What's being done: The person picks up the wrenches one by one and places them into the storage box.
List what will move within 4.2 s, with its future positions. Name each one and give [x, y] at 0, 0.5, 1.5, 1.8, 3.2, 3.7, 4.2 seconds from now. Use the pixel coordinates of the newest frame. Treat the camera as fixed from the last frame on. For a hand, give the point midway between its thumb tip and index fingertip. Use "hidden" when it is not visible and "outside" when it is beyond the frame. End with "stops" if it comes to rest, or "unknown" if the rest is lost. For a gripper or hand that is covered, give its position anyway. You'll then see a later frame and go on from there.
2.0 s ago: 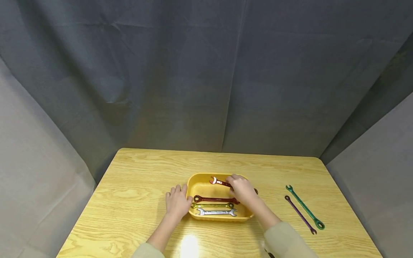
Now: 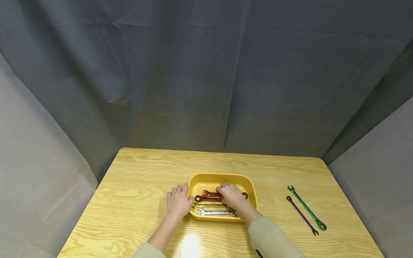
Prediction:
right hand: [227, 193] [226, 194] [227, 193] [227, 193] [236, 186] [248, 183] [261, 184]

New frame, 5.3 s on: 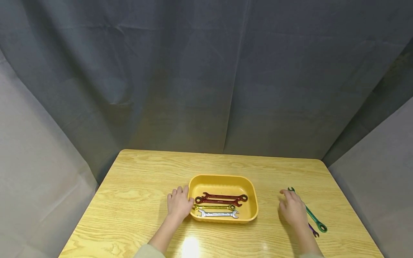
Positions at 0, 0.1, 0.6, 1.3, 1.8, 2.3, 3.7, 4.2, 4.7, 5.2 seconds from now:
purple combination wrench: [303, 217] [303, 217] [303, 217] [303, 217] [303, 217] [303, 217] [303, 216] [299, 210] [294, 204] [286, 197]
right hand: [284, 195] [286, 195] [291, 200] [297, 203] [298, 204] [299, 204] [299, 207] [296, 201] [289, 195] [282, 190]

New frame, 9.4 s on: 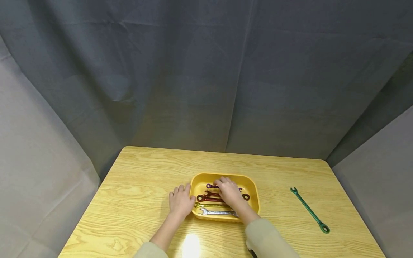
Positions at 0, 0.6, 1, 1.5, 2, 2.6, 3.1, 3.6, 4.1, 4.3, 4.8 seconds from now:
right hand: [223, 185] [219, 186] [219, 187] [216, 186] [216, 187] [217, 187] [215, 187] [214, 187] [219, 185] [223, 184] [231, 181]

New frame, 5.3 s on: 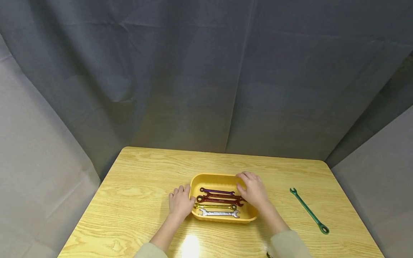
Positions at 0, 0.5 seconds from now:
right hand: [242, 179] [254, 178]

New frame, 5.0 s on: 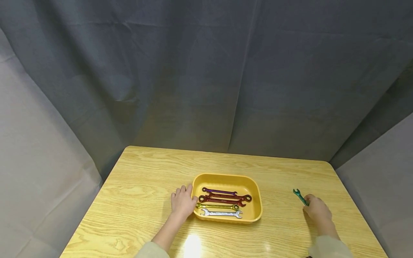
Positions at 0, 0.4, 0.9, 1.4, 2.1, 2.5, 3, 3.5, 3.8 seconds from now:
green combination wrench: [313, 211] [313, 212] [312, 212] [312, 212] [311, 209] [308, 205] [301, 199] [293, 194] [289, 193]
right hand: [309, 201] [308, 201] [308, 203] [308, 204] [306, 201] [303, 198] [296, 192] [287, 188] [283, 186]

